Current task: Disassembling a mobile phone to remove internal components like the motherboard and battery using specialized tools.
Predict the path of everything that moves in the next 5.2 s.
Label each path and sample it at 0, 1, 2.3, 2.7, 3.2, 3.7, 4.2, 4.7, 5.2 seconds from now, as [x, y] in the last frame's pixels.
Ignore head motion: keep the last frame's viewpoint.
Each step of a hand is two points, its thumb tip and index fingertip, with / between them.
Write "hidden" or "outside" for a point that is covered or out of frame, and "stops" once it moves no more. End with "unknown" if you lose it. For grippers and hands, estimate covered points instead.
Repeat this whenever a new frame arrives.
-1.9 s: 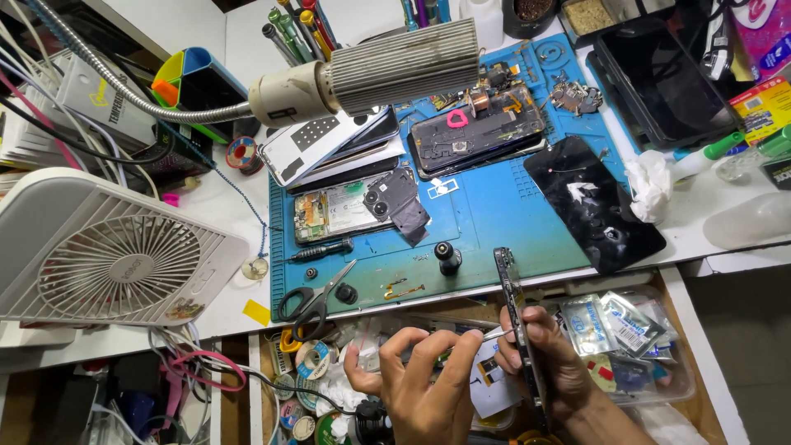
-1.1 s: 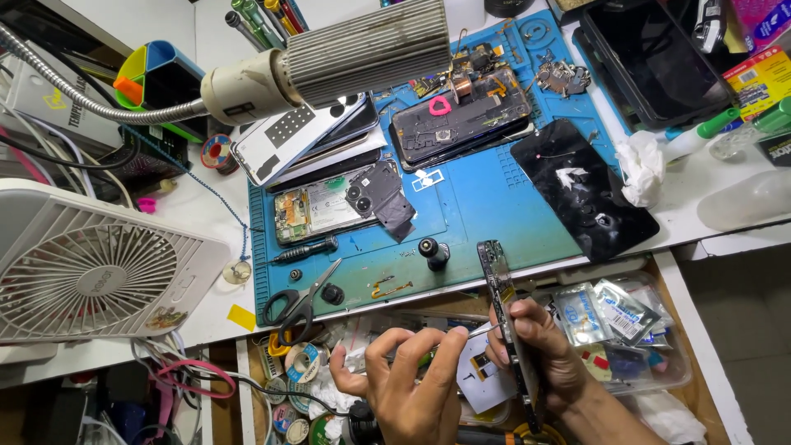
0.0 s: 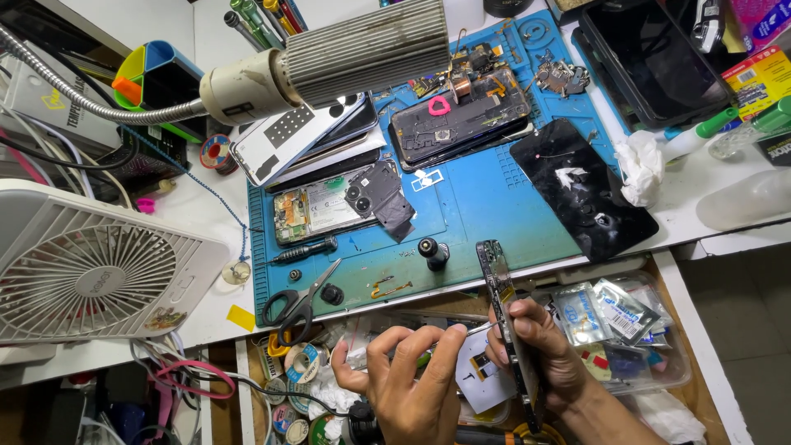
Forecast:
metal tweezers: [467, 334] [465, 333] [443, 335] [387, 272] [393, 262] [393, 261] [393, 261] [447, 335] [460, 335]
left hand: [441, 348]/[461, 333] [441, 345]/[461, 332] [426, 344]/[438, 334] [361, 300]/[386, 274] [366, 290]/[390, 259] [365, 292]/[389, 262] [367, 288]/[390, 260] [435, 344]/[437, 330] [442, 344]/[452, 332]

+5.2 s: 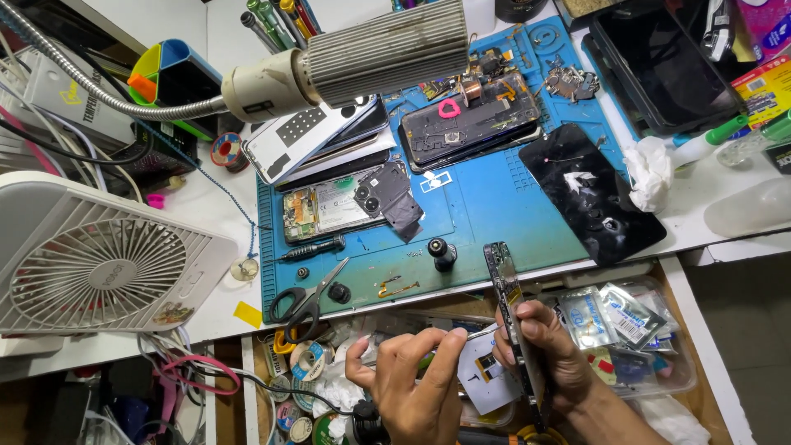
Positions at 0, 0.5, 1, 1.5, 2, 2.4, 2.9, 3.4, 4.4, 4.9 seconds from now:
metal tweezers: [470, 336] [473, 333] [473, 332] [474, 332] [473, 332] [474, 332] [473, 332] [474, 331] [410, 260] [410, 262]
left hand: [451, 344]/[461, 333] [450, 342]/[468, 332] [450, 342]/[467, 330] [449, 342]/[467, 329] [451, 343]/[469, 330] [455, 344]/[469, 329] [454, 346]/[467, 328] [454, 344]/[467, 329] [384, 284]/[406, 261] [385, 289]/[408, 262]

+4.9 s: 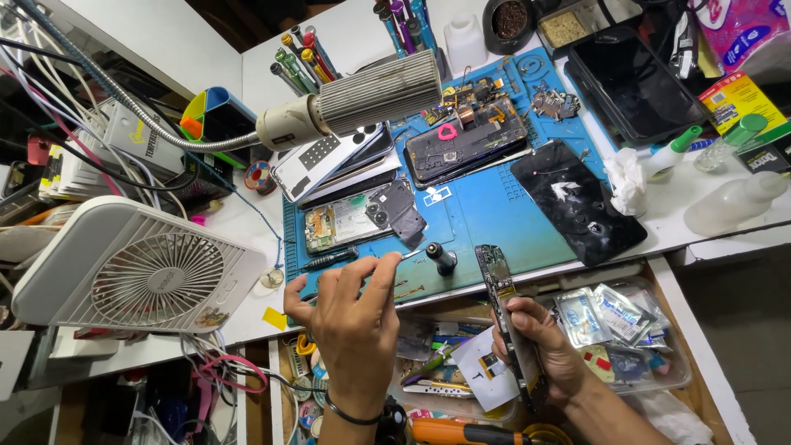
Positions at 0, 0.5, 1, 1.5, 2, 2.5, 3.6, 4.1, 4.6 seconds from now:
metal tweezers: [400, 258] [400, 257] [450, 325] [459, 321] stops
left hand: [381, 282]/[398, 257] [383, 280]/[396, 257] [441, 334]/[444, 325] [442, 330]/[452, 319] stops

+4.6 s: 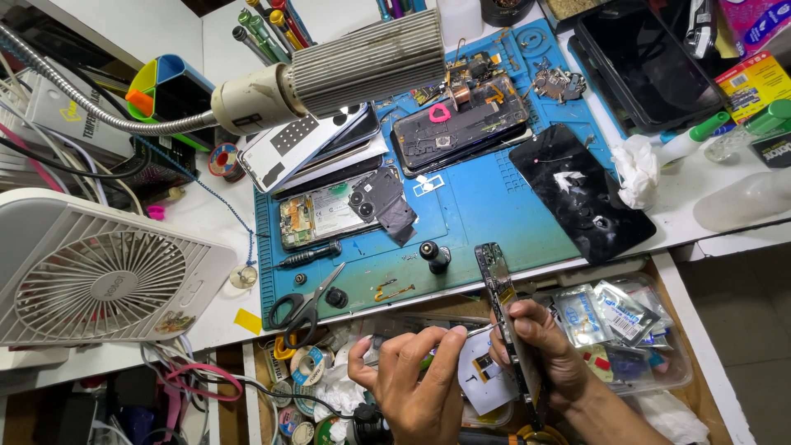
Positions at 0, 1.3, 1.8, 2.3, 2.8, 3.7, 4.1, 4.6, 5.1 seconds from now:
opened phone chassis: [509, 334] [509, 334] [512, 331] [520, 330] [523, 327] [521, 331] [522, 327] stops
metal tweezers: [467, 334] [467, 333] [410, 368] [340, 397] [351, 395] [406, 393] [427, 340] [420, 362] [420, 362]
left hand: [447, 349]/[462, 332] [449, 345]/[460, 331] [405, 373]/[407, 366] [335, 403]/[327, 384] [366, 394]/[344, 383] [416, 409]/[402, 374] [434, 355]/[424, 334] outside outside/[374, 418]
right hand: [517, 327]/[514, 315] [516, 326]/[514, 314] [517, 325]/[517, 314] [528, 320]/[522, 307] [528, 317]/[525, 306] [527, 321]/[520, 308] [527, 319]/[522, 306] [535, 319]/[534, 307] [531, 321]/[529, 309]

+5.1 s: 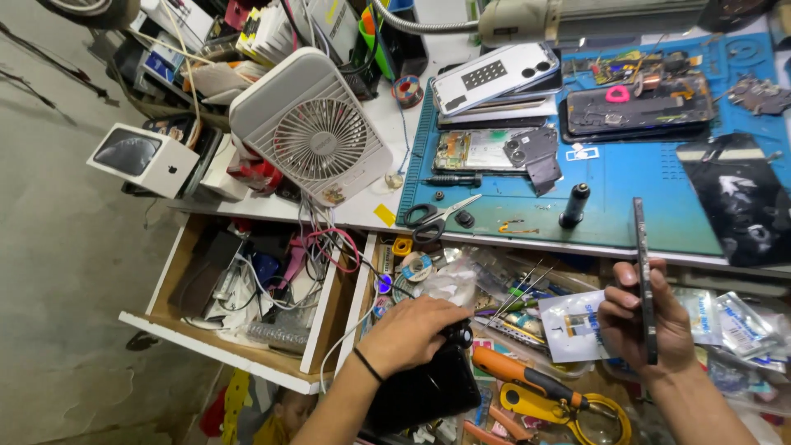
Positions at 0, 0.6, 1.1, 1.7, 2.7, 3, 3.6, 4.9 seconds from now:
opened phone chassis: [645, 281] [636, 284] [649, 285] [658, 290] [485, 302] [491, 304] [487, 295] [478, 290]
black and silver UV lamp: [456, 334] [421, 302] [268, 260] [103, 289] [405, 261] [433, 281] [443, 282] [446, 285]
left hand: [440, 340]/[471, 312] [428, 320]/[447, 271] [250, 264]/[265, 248] [96, 303]/[52, 298] [419, 284]/[371, 263] [445, 293]/[404, 274] [461, 288]/[422, 270] [473, 293]/[437, 272]
right hand: [652, 277]/[655, 267] [645, 280]/[644, 269] [659, 278]/[658, 265] [668, 282]/[669, 270] [485, 292]/[487, 277] [490, 299]/[490, 289] [482, 299]/[481, 287] [477, 299]/[477, 290]

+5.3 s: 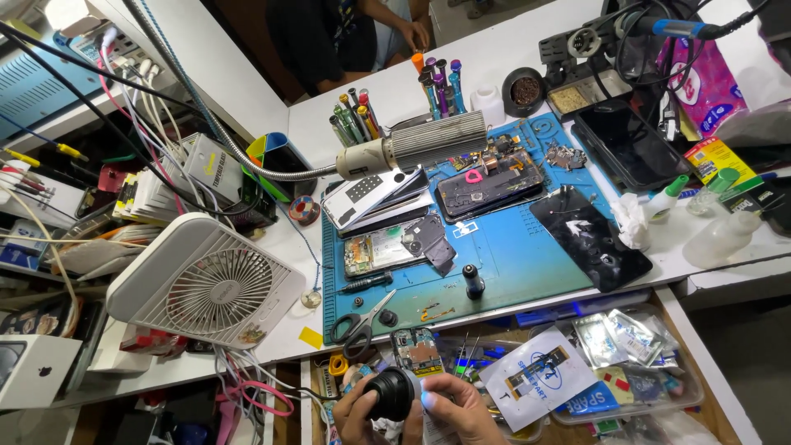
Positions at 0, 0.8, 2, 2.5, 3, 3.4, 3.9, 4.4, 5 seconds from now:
left hand: [416, 400]/[375, 392] [414, 399]/[373, 389] [412, 395]/[370, 388] [417, 396]/[371, 386] [418, 395]/[372, 384] [415, 396]/[370, 388] [405, 401]/[358, 399] [416, 400]/[371, 394] [416, 397]/[373, 389]
right hand: [428, 394]/[424, 383] [425, 392]/[421, 381] [421, 377]/[429, 338] [423, 381]/[421, 341] [426, 379]/[433, 348] [423, 380]/[419, 341] [426, 384]/[430, 346] [423, 387]/[418, 346] [427, 385]/[426, 348]

